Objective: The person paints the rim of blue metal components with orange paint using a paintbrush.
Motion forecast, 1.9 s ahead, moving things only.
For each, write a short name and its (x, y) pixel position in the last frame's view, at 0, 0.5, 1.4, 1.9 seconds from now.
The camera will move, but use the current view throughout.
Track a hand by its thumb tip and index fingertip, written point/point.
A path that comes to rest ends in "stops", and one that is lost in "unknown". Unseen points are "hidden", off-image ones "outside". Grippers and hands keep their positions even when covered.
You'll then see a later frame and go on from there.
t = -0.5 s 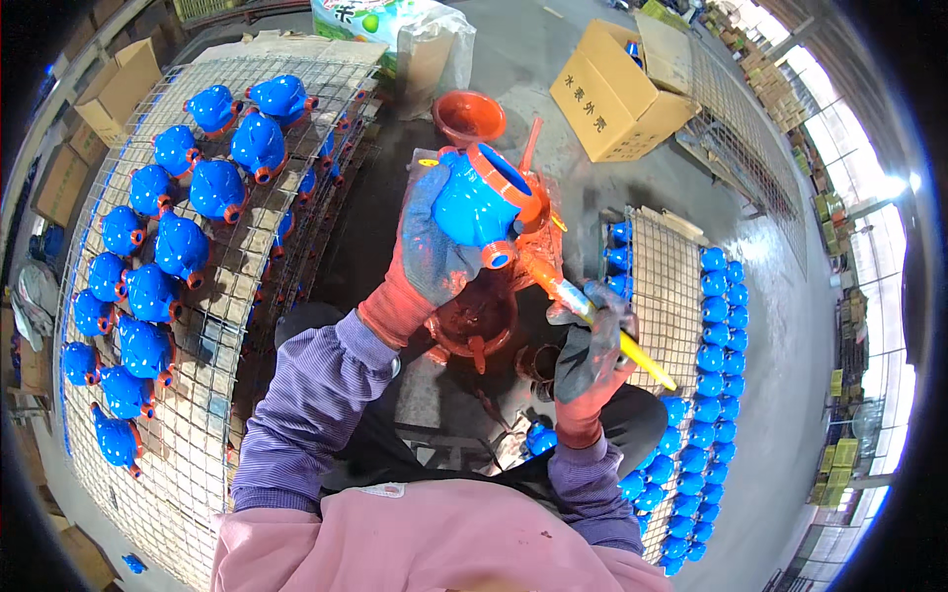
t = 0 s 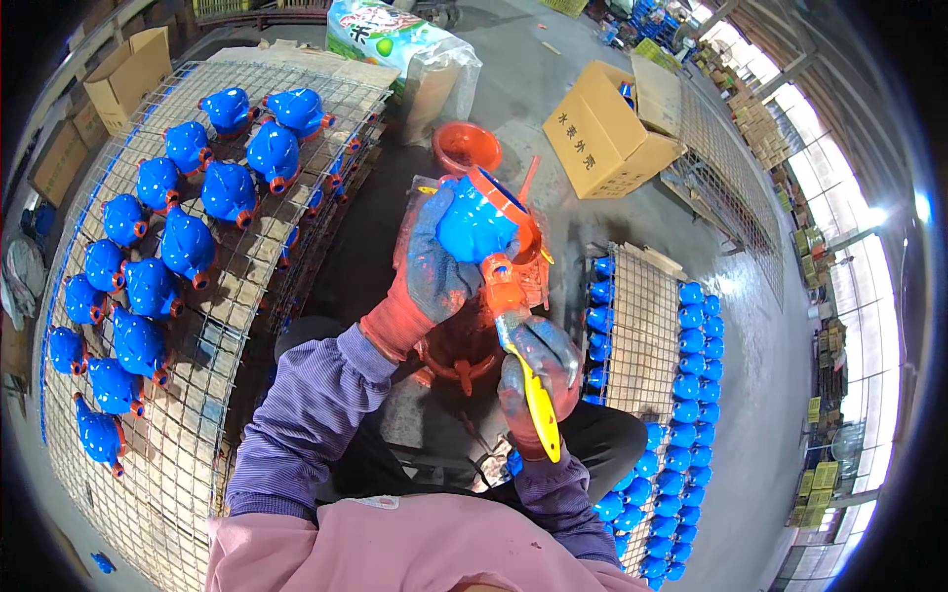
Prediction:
blue metal component with orange rim: (486, 222) (238, 222) (42, 412) (62, 405)
yellow-handled paintbrush: (526, 370) (574, 369) (690, 344) (735, 392)
left hand: (442, 191)/(481, 186) (214, 272)/(221, 223) (63, 378)/(48, 380) unknown
right hand: (504, 367)/(523, 344) (572, 372)/(570, 346) (677, 345)/(689, 325) (717, 401)/(725, 378)

